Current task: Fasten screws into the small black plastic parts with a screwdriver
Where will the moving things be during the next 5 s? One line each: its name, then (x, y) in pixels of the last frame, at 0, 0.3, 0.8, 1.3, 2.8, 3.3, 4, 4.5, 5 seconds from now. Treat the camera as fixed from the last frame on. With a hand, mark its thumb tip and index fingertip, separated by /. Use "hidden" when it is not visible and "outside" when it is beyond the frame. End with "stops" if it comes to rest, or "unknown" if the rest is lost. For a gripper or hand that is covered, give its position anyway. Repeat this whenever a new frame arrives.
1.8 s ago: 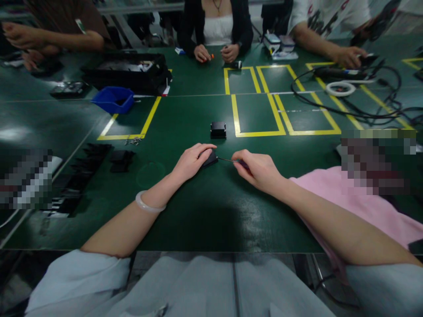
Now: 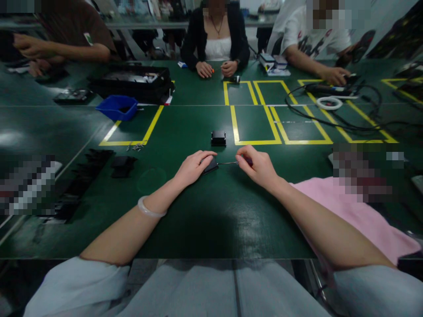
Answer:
right hand: (237, 158)/(237, 159) (238, 159)/(235, 156) (233, 165)/(234, 165) stops

